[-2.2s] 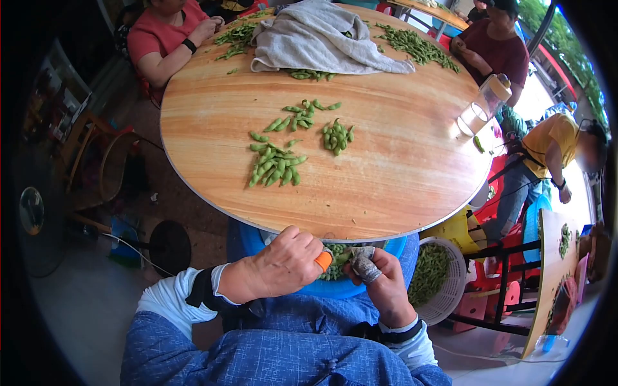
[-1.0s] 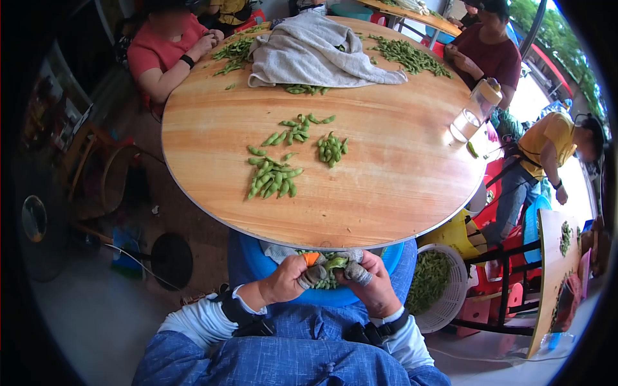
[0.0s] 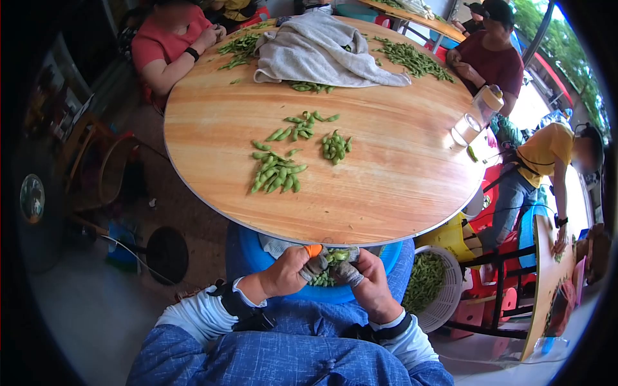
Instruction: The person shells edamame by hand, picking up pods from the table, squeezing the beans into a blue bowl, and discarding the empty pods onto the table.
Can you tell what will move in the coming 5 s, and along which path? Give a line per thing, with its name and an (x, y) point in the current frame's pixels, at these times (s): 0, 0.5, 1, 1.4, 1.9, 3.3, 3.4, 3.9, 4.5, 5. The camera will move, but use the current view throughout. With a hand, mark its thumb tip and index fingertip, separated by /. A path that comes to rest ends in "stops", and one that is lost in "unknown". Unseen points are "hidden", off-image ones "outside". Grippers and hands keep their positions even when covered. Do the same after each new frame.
green edamame pod: (336, 257) (323, 261) (330, 255) (329, 259) (328, 257) hidden hidden hidden hidden hidden
green edamame pod: hidden hidden hidden hidden hidden (328, 216) (335, 238) (336, 247) (340, 257) (338, 257)
left hand: (321, 269)/(328, 249) (321, 252)/(330, 253) (324, 259)/(334, 259) (329, 265)/(335, 250) (324, 264)/(335, 250) (324, 216)/(332, 210) (330, 239)/(336, 229) (328, 238)/(339, 258) (319, 266)/(320, 260) (322, 268)/(320, 262)
right hand: (337, 265)/(332, 259) (334, 270)/(330, 259) (337, 266)/(332, 257) (334, 264)/(330, 258) (337, 262)/(331, 259) (339, 244)/(338, 218) (335, 245)/(330, 230) (353, 251)/(356, 232) (351, 261)/(342, 255) (346, 261)/(340, 256)

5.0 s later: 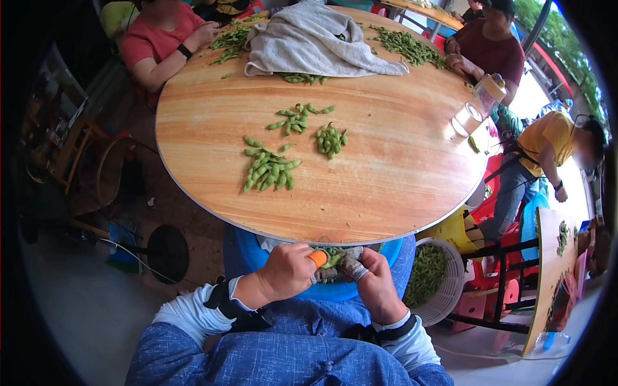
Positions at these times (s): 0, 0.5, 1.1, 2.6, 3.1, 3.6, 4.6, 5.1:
green edamame pod: (253, 142) (253, 142) (253, 142) (325, 219) (342, 243) (343, 250) stops
left hand: (319, 270)/(316, 263) (314, 243)/(329, 255) (324, 266)/(328, 260) (326, 228)/(326, 207) (330, 251)/(335, 256) (327, 261)/(337, 249) (322, 245)/(335, 252) (324, 265)/(332, 246)
right hand: (343, 262)/(337, 256) (341, 264)/(329, 254) (334, 266)/(329, 262) (327, 244)/(325, 217) (353, 252)/(353, 234) (354, 257)/(344, 252) (347, 258)/(339, 246) (342, 261)/(334, 250)

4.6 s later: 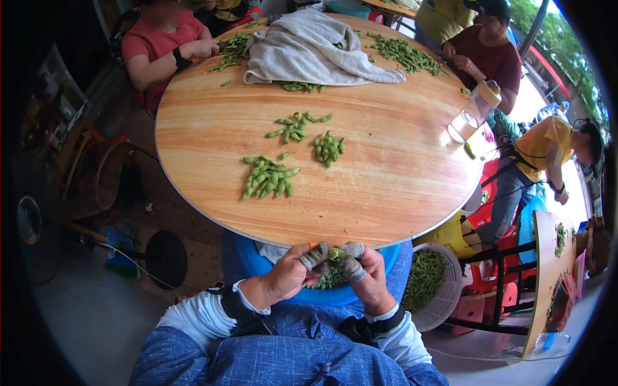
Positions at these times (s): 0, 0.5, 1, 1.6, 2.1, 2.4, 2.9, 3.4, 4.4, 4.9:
green edamame pod: (336, 253) (336, 257) (331, 256) (323, 255) (321, 254) (317, 257) (317, 254) (374, 244) hidden hidden
green edamame pod: (250, 160) (250, 160) (250, 160) (250, 160) (250, 160) (250, 160) (250, 160) (250, 160) (323, 238) (330, 250)
left hand: (321, 251)/(334, 258) (323, 270)/(330, 252) (325, 257)/(323, 249) (314, 250)/(324, 249) (314, 254)/(326, 252) (310, 251)/(324, 249) (311, 254)/(320, 253) (314, 276)/(327, 261) (307, 250)/(309, 234) (303, 266)/(317, 250)
right hand: (345, 263)/(337, 252) (340, 267)/(332, 256) (333, 265)/(329, 251) (324, 269)/(324, 259) (325, 270)/(320, 262) (324, 269)/(319, 262) (326, 265)/(323, 257) (384, 245)/(378, 241) (330, 246)/(319, 241) (337, 258)/(328, 253)

